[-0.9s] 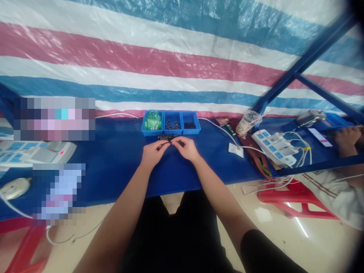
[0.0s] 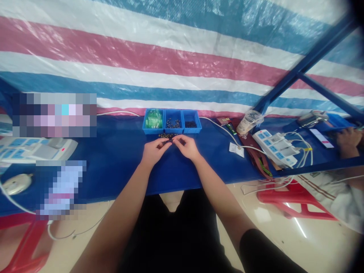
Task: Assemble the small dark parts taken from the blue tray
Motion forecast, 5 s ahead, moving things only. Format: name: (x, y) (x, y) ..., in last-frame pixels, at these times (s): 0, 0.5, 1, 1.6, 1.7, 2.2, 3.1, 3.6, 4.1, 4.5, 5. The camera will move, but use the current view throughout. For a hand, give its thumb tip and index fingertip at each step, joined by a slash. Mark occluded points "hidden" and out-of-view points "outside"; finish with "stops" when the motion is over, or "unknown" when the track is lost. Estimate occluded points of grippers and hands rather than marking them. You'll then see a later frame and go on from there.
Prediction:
small dark part: (172, 140) (171, 140) (185, 129) hidden hidden hidden hidden hidden hidden hidden hidden
left hand: (170, 144)/(167, 140) (169, 143)/(167, 139) (168, 143)/(168, 141) (152, 136)/(154, 136) (152, 136)/(155, 137) (168, 143)/(168, 141) stops
right hand: (174, 141)/(173, 140) (174, 141)/(172, 140) (185, 131)/(184, 129) (160, 160)/(157, 157) (160, 160)/(158, 159) (172, 142)/(170, 141) (172, 142)/(171, 138) stops

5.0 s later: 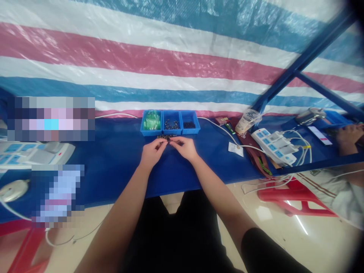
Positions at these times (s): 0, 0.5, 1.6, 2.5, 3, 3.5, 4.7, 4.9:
small dark part: (169, 140) (169, 140) (168, 140) (192, 126) hidden hidden hidden hidden
small dark part: hidden hidden hidden hidden (176, 137) (174, 138) (170, 141) (169, 141)
right hand: (171, 143)/(170, 139) (171, 143)/(170, 139) (170, 143)/(170, 139) (192, 128)/(192, 126) (178, 139)/(176, 138) (176, 140)/(175, 140) (172, 143)/(171, 141) (172, 143)/(171, 141)

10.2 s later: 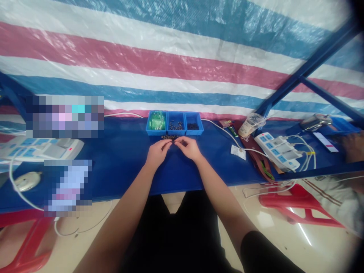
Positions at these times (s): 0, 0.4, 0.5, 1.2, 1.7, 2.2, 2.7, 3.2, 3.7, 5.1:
small dark part: (173, 142) (174, 142) (174, 141) (174, 142) (174, 142) (174, 142) (174, 142) (200, 126) hidden hidden
left hand: (171, 144)/(172, 141) (171, 145)/(172, 141) (171, 144)/(172, 141) (171, 144)/(172, 140) (171, 145)/(172, 141) (172, 145)/(171, 140) (172, 145)/(172, 141) (169, 144)/(170, 142) (164, 141)/(164, 139) (171, 144)/(171, 140)
right hand: (176, 143)/(175, 142) (176, 143)/(176, 141) (176, 142)/(176, 141) (176, 142)/(175, 142) (176, 143)/(175, 142) (176, 143)/(175, 142) (176, 143)/(175, 141) (201, 127)/(201, 125) (175, 142)/(177, 141) (175, 141)/(174, 140)

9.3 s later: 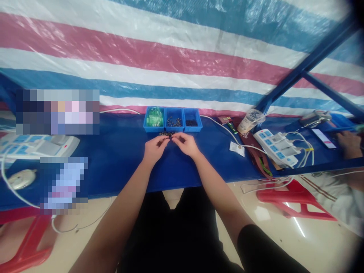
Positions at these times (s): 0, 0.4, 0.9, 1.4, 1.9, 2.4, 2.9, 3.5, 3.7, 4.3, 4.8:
small dark part: (171, 137) (170, 138) (171, 139) (171, 138) (171, 139) (171, 140) (171, 138) (191, 127) hidden hidden hidden
small dark part: hidden hidden hidden hidden hidden hidden hidden hidden hidden (167, 140) (173, 135)
right hand: (173, 139)/(172, 137) (173, 140)/(172, 138) (173, 139)/(173, 138) (173, 140)/(172, 138) (175, 137)/(174, 136) (172, 142)/(173, 135) (173, 140)/(173, 136) (191, 128)/(189, 127) (178, 138)/(174, 134) (170, 142)/(170, 140) (175, 135)/(174, 134)

